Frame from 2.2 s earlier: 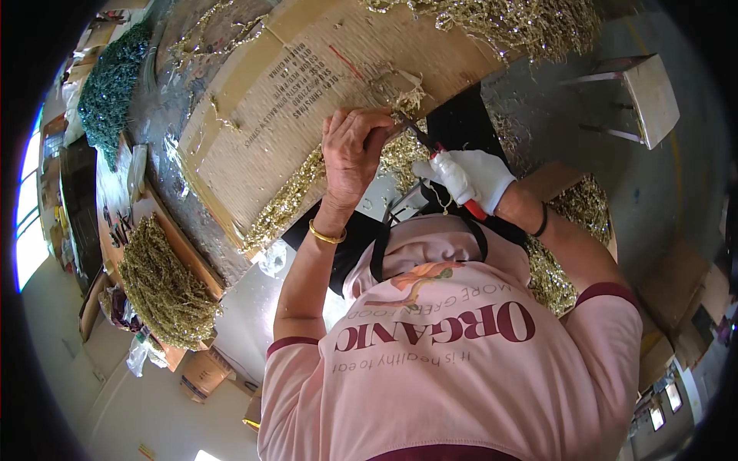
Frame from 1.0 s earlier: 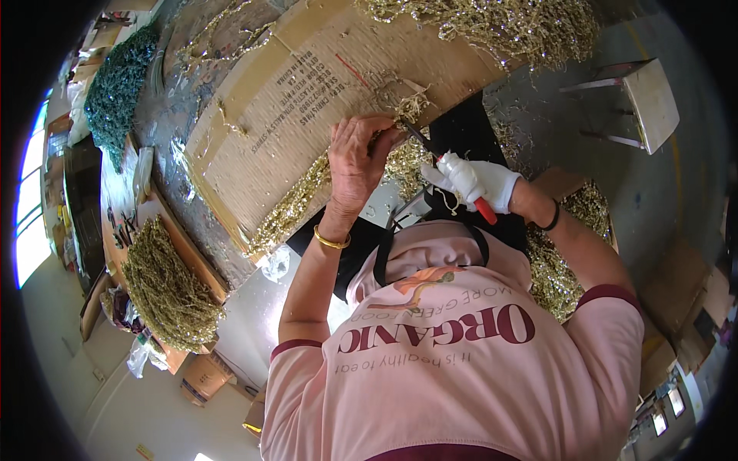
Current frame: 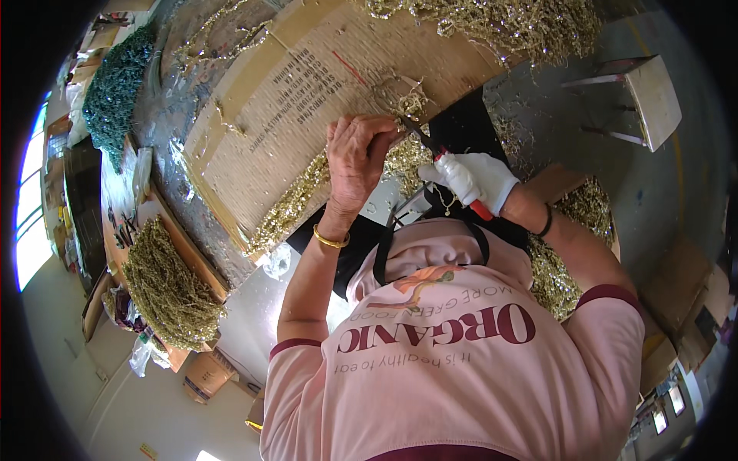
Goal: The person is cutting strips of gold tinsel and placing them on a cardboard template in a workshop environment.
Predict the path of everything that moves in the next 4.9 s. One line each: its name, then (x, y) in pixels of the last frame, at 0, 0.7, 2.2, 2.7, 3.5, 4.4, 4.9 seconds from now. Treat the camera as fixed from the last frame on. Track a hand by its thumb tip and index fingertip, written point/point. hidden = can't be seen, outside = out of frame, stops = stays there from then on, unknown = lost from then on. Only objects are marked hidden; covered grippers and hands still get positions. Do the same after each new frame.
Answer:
red-handled scissors: (442, 157) (448, 164) (425, 166) (425, 166) (444, 143) (479, 89) (482, 83)
bundle of gold tinsel strands: (314, 180) (315, 178) (310, 181) (310, 181) (313, 183) (119, 301) hidden
left hand: (393, 133)/(391, 128) (394, 134)/(392, 128) (388, 141)/(378, 127) (388, 140)/(378, 126) (392, 139)/(378, 121) (112, 356)/(109, 362) (162, 333)/(171, 328)
right hand: (443, 175)/(452, 179) (451, 182)/(444, 184) (421, 187)/(429, 175) (418, 184)/(420, 178) (441, 158)/(438, 162) (484, 75)/(471, 79) (483, 73)/(477, 81)

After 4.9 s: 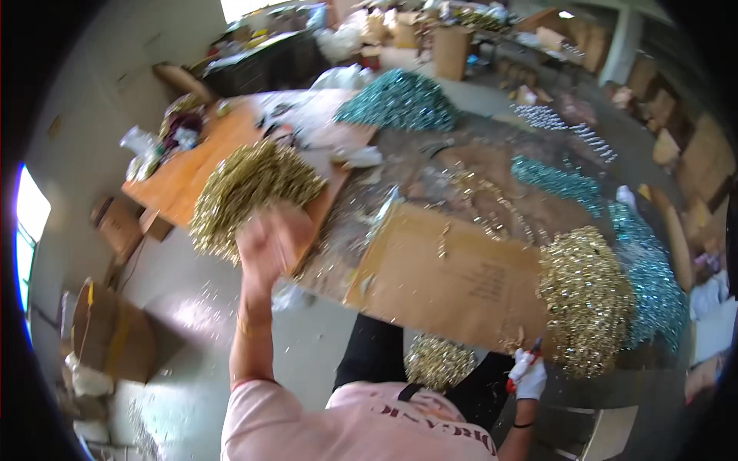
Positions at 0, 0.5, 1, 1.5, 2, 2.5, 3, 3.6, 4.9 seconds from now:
red-handled scissors: (527, 360) (521, 356) (517, 373) (526, 339) (499, 404) (527, 449) (539, 444) (539, 430) (518, 429)
left hand: (282, 226)/(292, 239) outside/(307, 451) (268, 459)/(300, 457) outside (394, 440)/(404, 441) (498, 357)/(500, 348) (509, 377)/(515, 368) (398, 354)/(400, 334) (574, 245)/(577, 239)
right hand: (533, 355)/(526, 357) (510, 352)/(515, 357) (509, 368)/(505, 375) (516, 344)/(528, 342) (502, 394)/(498, 389) (536, 439)/(523, 439) (546, 434)/(535, 435) (546, 417)/(536, 418) (528, 425)/(521, 415)

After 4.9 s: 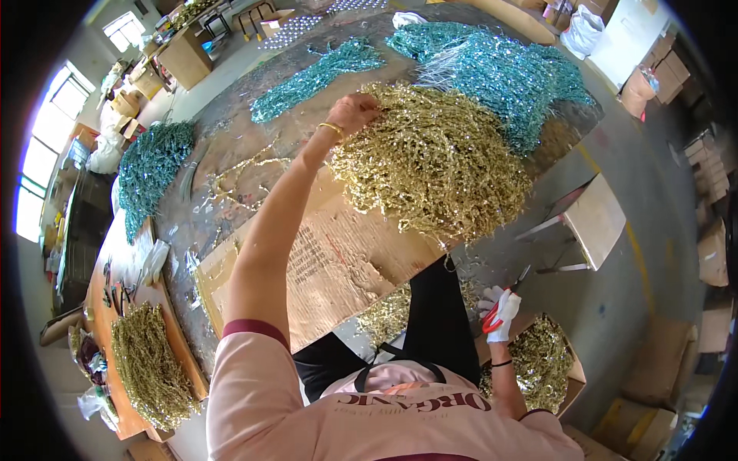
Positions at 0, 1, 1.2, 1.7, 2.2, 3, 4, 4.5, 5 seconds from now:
red-handled scissors: (503, 300) (497, 302) (499, 305) (502, 307) (520, 302) (422, 115) (375, 281) (381, 271) (403, 226)
bundle of gold tinsel strands: hidden hidden hidden (372, 69) (379, 152) (312, 263) (276, 326) (273, 319) (293, 319)
left hand: (376, 113)/(376, 105) (342, 92)/(346, 93) (340, 89)/(345, 103) (345, 39)/(349, 31) (348, 160)/(346, 143) (273, 314)/(289, 285) (326, 290)/(324, 277) (345, 313)/(342, 288) (279, 325)/(273, 312)
right hand: (508, 289)/(493, 286) (503, 296)/(489, 290) (504, 300)/(490, 300) (505, 297)/(497, 307) (528, 295)/(510, 286) (417, 126)/(437, 110) (373, 282)/(365, 268) (364, 281)/(360, 273) (408, 239)/(409, 219)

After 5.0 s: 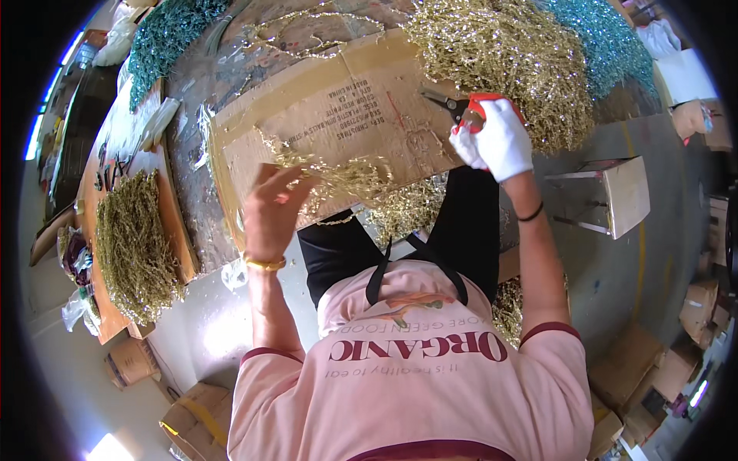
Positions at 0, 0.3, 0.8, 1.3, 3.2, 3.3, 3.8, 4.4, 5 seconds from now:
bundle of gold tinsel strands: (329, 176) (303, 174) (295, 174) (304, 157) (321, 207) (340, 195) (324, 193) stops
left hand: (310, 182)/(305, 165) (244, 173)/(231, 150) (278, 145)/(272, 123) (166, 174)/(178, 153) (182, 217)/(187, 202) (212, 222)/(215, 209) (240, 234)/(239, 229) stops
right hand: (474, 125)/(480, 106) (475, 113)/(483, 90) (294, 180)/(275, 114) (432, 189)/(427, 173) (441, 214)/(427, 198) (457, 190)/(440, 182) (431, 160)/(419, 140) (439, 155)/(426, 138) (443, 158)/(427, 141)

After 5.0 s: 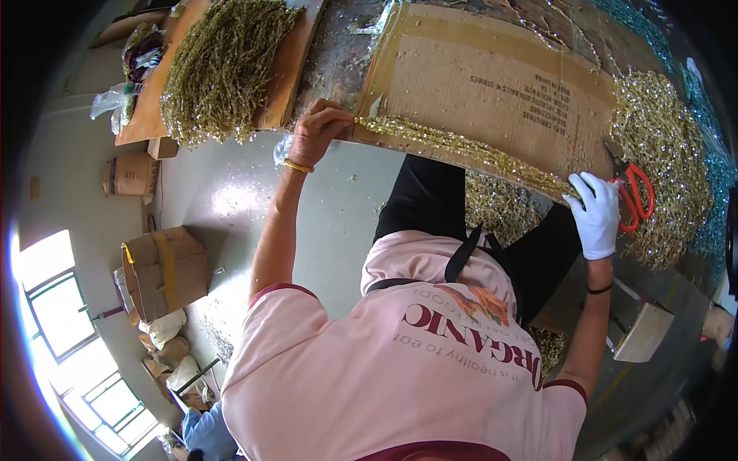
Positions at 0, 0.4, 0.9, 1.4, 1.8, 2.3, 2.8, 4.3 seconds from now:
red-handled scissors: (628, 184) (628, 184) (628, 184) (628, 184) (628, 184) (616, 177) (620, 233) (548, 241)
bundle of gold tinsel strands: (464, 146) (462, 148) (460, 148) (490, 159) stops
left hand: (345, 123)/(348, 117) (346, 124)/(348, 117) (343, 125)/(347, 118) (492, 161)/(505, 149) (545, 191)/(556, 185) stops
right hand: (572, 197)/(575, 176) (565, 204)/(577, 182) (573, 198)/(576, 186) (563, 196)/(569, 186) (572, 202)/(579, 193) (619, 197)/(631, 183) (616, 225)/(600, 223) (523, 249)/(530, 248)

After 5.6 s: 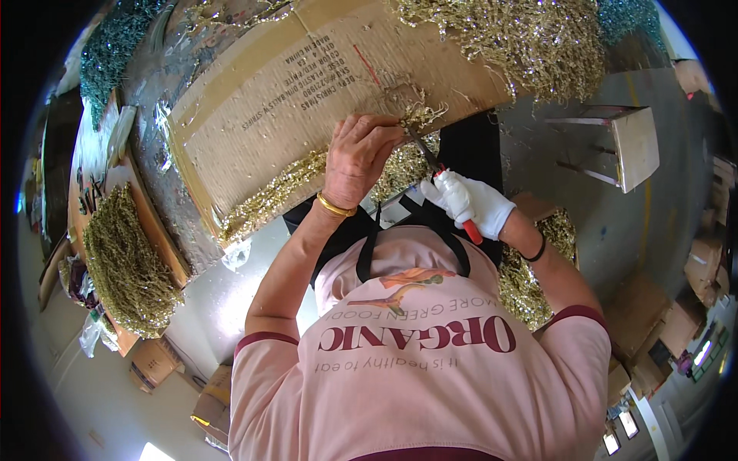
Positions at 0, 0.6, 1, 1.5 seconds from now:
right hand: (454, 208)/(435, 192) (432, 192)/(442, 185) (433, 192)/(418, 185) (428, 189)/(434, 184)

